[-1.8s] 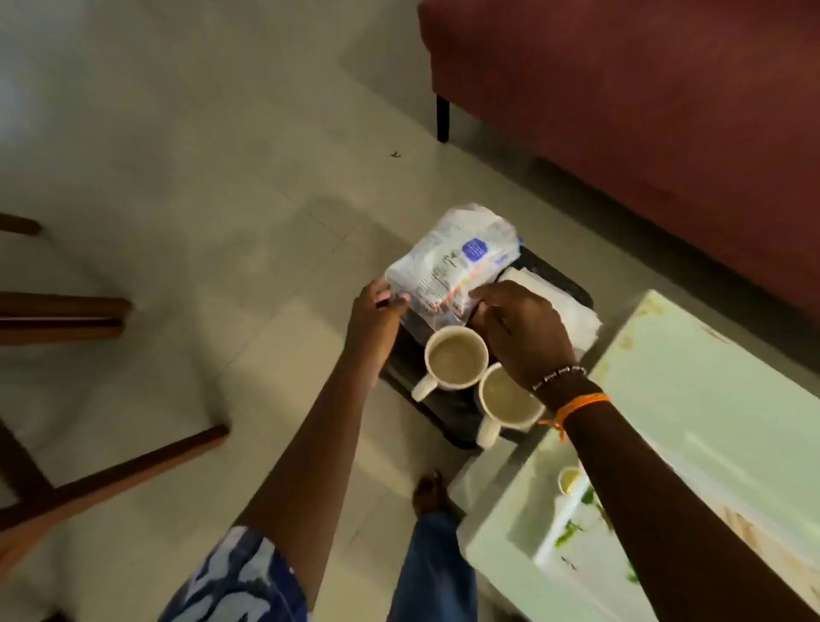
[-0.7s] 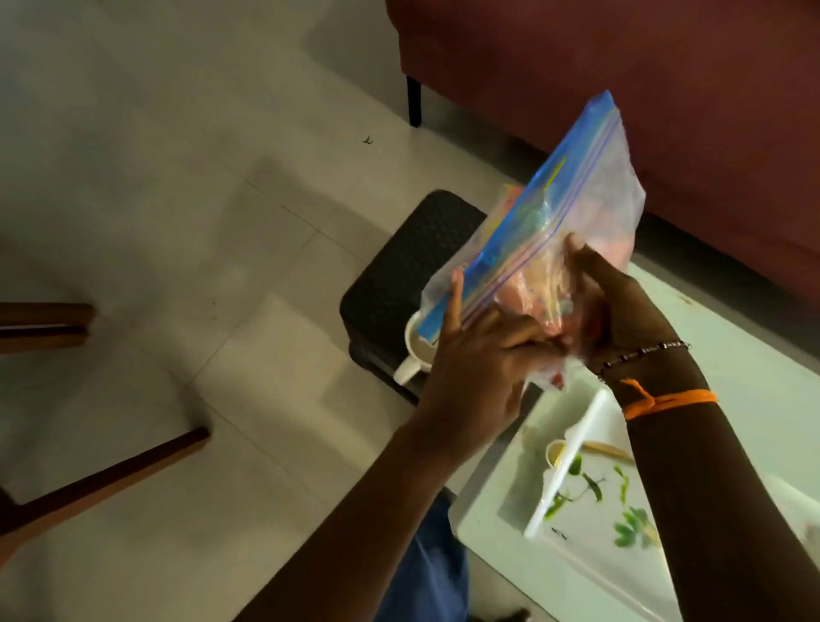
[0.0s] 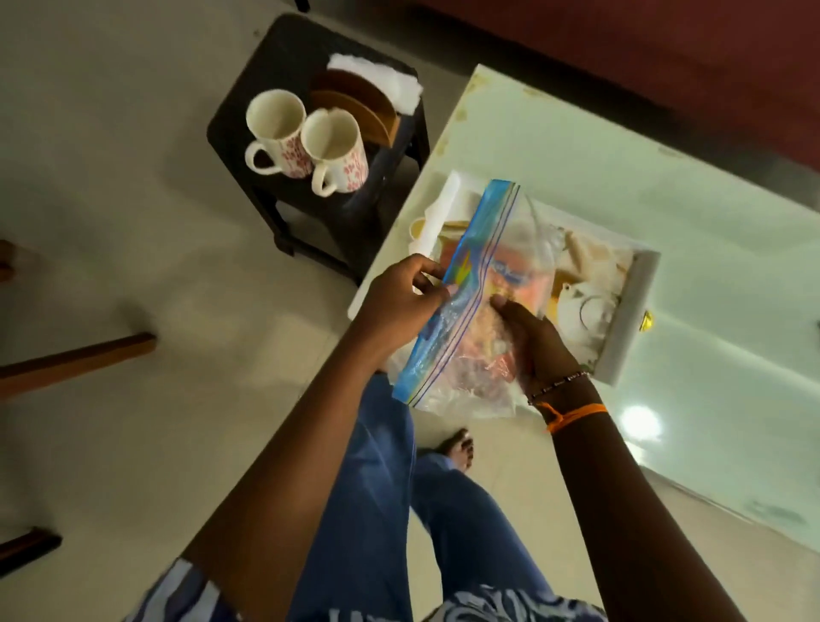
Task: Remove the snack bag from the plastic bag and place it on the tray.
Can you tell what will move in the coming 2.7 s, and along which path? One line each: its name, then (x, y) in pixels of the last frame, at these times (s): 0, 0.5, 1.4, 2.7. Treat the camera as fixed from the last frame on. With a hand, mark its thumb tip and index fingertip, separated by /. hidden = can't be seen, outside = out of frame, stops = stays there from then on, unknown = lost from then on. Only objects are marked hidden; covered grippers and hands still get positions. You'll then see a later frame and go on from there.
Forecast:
clear zip bag with blue seal: (477, 305) (436, 300) (390, 368) (513, 354)
left hand: (455, 285)/(447, 275) (459, 322)/(454, 309) (356, 344)/(345, 312) (526, 326)/(501, 280)
right hand: (489, 304)/(480, 290) (444, 301)/(433, 303) (355, 336)/(345, 365) (618, 389)/(637, 364)

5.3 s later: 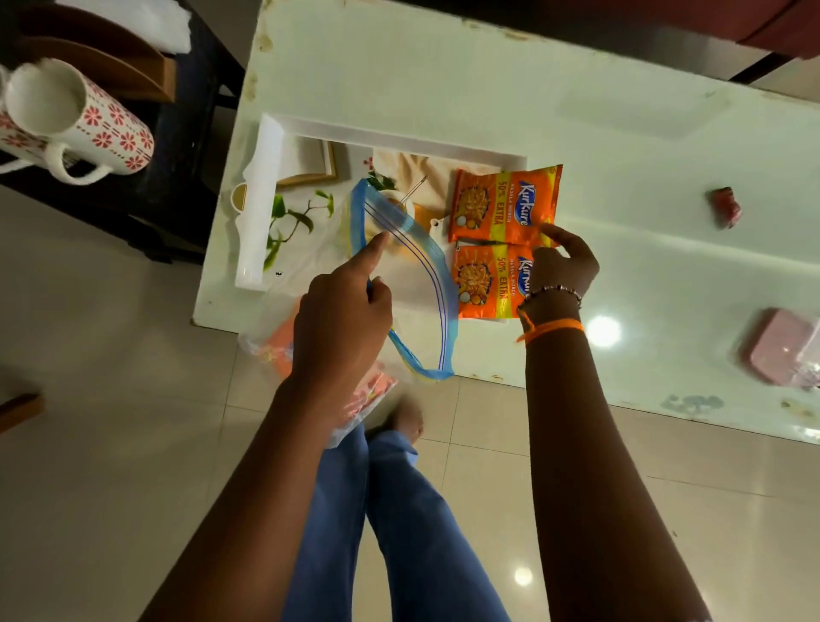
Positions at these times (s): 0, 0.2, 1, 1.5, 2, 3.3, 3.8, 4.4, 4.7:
clear zip bag with blue seal: (365, 308) (350, 315) (187, 426) (193, 373) (260, 350) (155, 317) (274, 275) (286, 276) (279, 287)
orange Kurkure snack bag: hidden hidden hidden (260, 333) (410, 283) (406, 282) (406, 282) (406, 282) (405, 269)
orange Kurkure snack bag: hidden hidden hidden hidden hidden (228, 295) (410, 130) (416, 159) (416, 159)
left hand: (379, 269)/(382, 216) (359, 304)/(348, 235) (169, 451)/(120, 381) (231, 375)/(166, 309) (272, 363)/(226, 292) (183, 329)/(108, 242) (264, 240)/(233, 161) (291, 239)/(261, 170) (285, 249)/(251, 177)
right hand: (539, 255)/(536, 223) (457, 267)/(427, 251) (227, 399)/(238, 378) (289, 308)/(287, 300) (439, 284)/(436, 271) (212, 319)/(206, 302) (428, 142)/(424, 109) (402, 257)/(400, 219) (374, 277)/(381, 238)

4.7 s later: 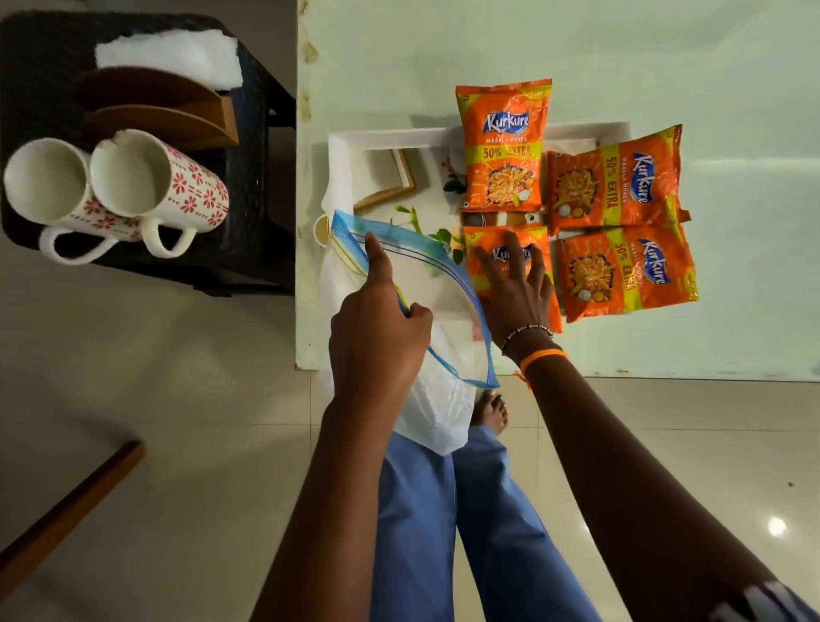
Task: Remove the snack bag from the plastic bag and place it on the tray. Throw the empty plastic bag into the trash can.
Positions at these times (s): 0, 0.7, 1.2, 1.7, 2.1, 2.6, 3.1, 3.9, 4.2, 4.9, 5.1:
clear zip bag with blue seal: (416, 333) (440, 366) (557, 319) (626, 382) (672, 434) (797, 389) outside outside outside outside outside
left hand: (415, 291)/(365, 219) (472, 377)/(348, 304) (489, 376)/(496, 367) (601, 387)/(609, 321) (705, 378)/(708, 372) outside outside outside outside outside outside
right hand: (480, 290)/(479, 247) (475, 412)/(483, 387) (686, 370)/(676, 349) (788, 443)/(812, 428) (819, 501)/outside outside outside outside outside outside outside

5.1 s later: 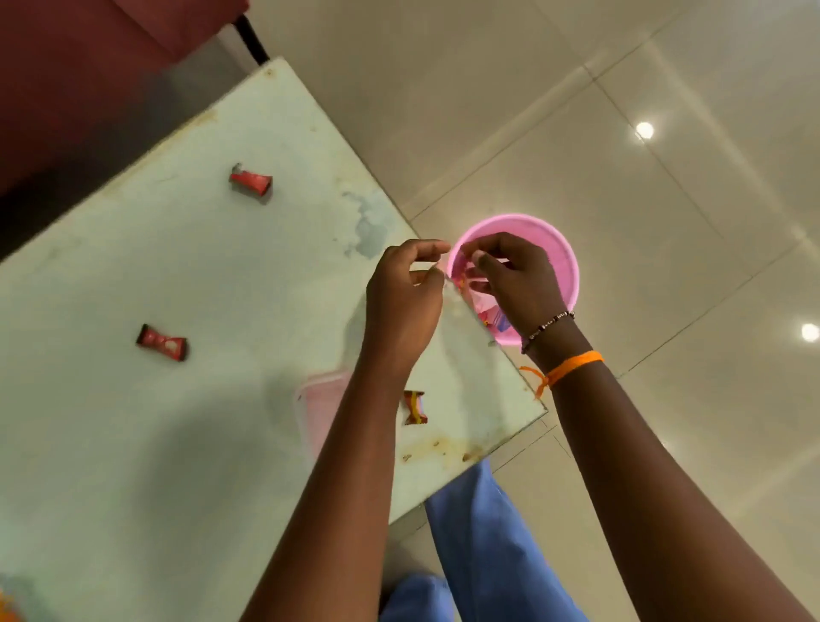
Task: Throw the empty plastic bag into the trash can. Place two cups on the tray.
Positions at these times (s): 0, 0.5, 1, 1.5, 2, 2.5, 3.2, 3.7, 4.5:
left hand: (436, 262)/(454, 241) outside outside outside outside outside outside outside outside
right hand: (478, 255)/(459, 251) outside outside outside outside outside outside outside outside

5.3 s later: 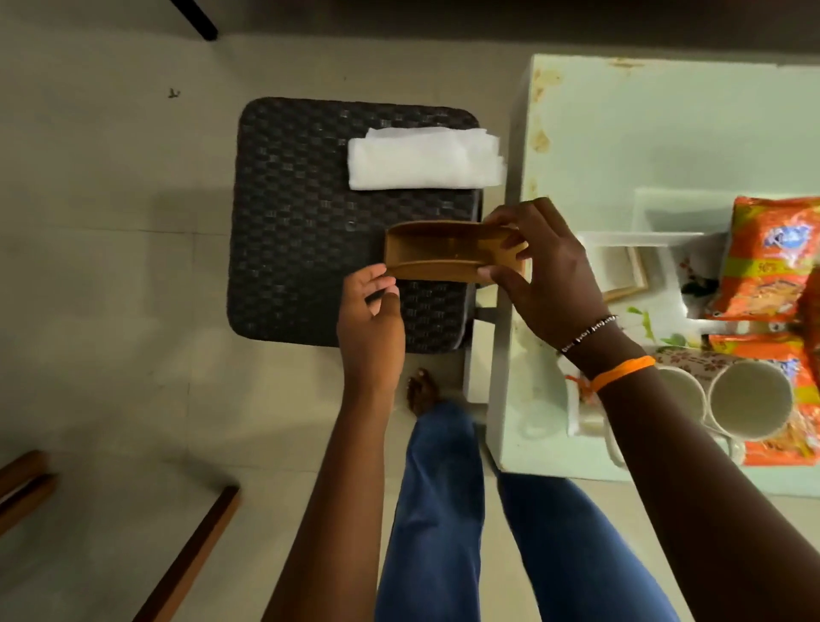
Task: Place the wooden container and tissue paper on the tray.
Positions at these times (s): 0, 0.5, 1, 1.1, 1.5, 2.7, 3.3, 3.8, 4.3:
wooden napkin holder: (454, 251) (657, 304) (664, 320) (667, 324) stops
white folded tissue paper: (425, 159) (425, 159) (425, 159) (425, 159) (425, 159) (425, 159) (424, 161) (614, 253) (699, 325)
left hand: (391, 284)/(389, 262) (598, 333)/(613, 311) (632, 352)/(632, 347) (628, 348)/(622, 350) (654, 344)/(660, 338) (589, 316)/(604, 297) (409, 253)/(418, 235) (531, 260)/(519, 231) (626, 330)/(632, 305)
right hand: (481, 270)/(487, 224) (727, 328)/(733, 285) (728, 347)/(732, 299) (727, 351)/(728, 304) (735, 330)/(732, 291) (664, 268)/(660, 262) (466, 159)/(499, 143) (679, 269)/(670, 230) (752, 334)/(750, 307)

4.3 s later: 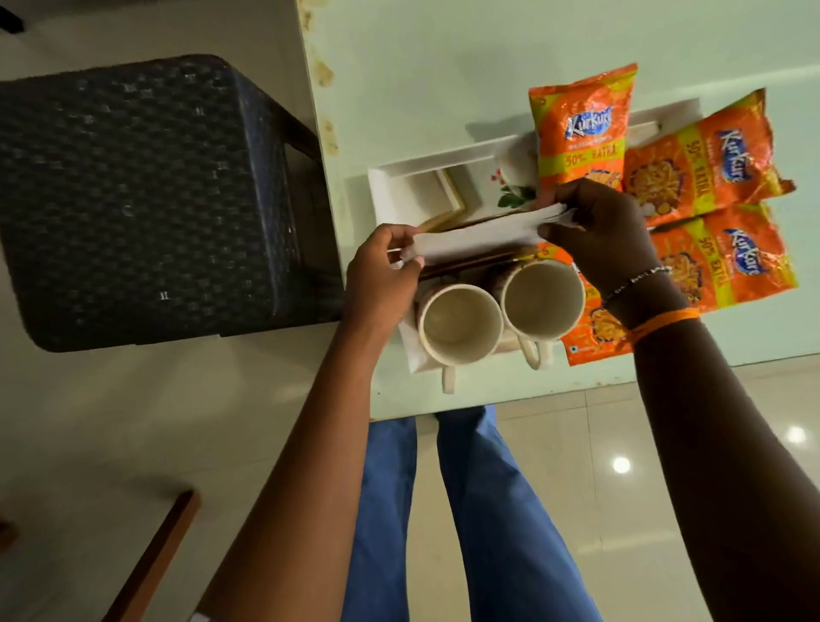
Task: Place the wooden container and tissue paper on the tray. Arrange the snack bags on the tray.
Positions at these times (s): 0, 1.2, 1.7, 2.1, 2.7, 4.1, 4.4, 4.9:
orange Kurkure snack bag: (720, 260) (720, 260) (720, 260) (720, 260) (711, 249) (722, 246) outside outside
orange Kurkure snack bag: (702, 167) (702, 167) (702, 167) (710, 144) (718, 145) (722, 157) outside outside
orange Kurkure snack bag: (594, 314) (618, 295) (621, 293) (703, 290) (632, 290) (623, 307) (730, 256) outside
orange Kurkure snack bag: (582, 135) (582, 135) (582, 135) (582, 135) (582, 135) (585, 144) (695, 81) outside
white mug with red flowers: (459, 322) (459, 322) (459, 322) (459, 322) (459, 322) (453, 317) (545, 263) (693, 154)
chipped white mug with red flowers: (539, 299) (539, 299) (539, 299) (539, 299) (539, 299) (543, 296) (647, 242) (804, 128)
wooden napkin holder: (480, 257) (480, 257) (480, 257) (480, 257) (480, 257) (474, 231) (564, 178) (702, 79)
white folded tissue paper: (487, 235) (509, 229) (508, 230) (487, 234) (487, 234) (489, 231) (586, 172) (731, 71)
white printed serving tray: (545, 237) (545, 237) (545, 237) (545, 237) (545, 237) (547, 235) (634, 187) (764, 99)
left hand: (419, 256)/(420, 229) (505, 246)/(527, 191) (506, 247)/(537, 201) (638, 280)/(664, 260) (625, 360)/(640, 310) (432, 355)/(416, 346) (498, 308)/(496, 298) (625, 220)/(608, 204)
right hand: (540, 232)/(536, 206) (551, 294)/(570, 256) (577, 270)/(594, 231) (662, 190)/(673, 145) (654, 273)/(666, 242) (686, 310)/(693, 290) (772, 276)/(788, 255) outside

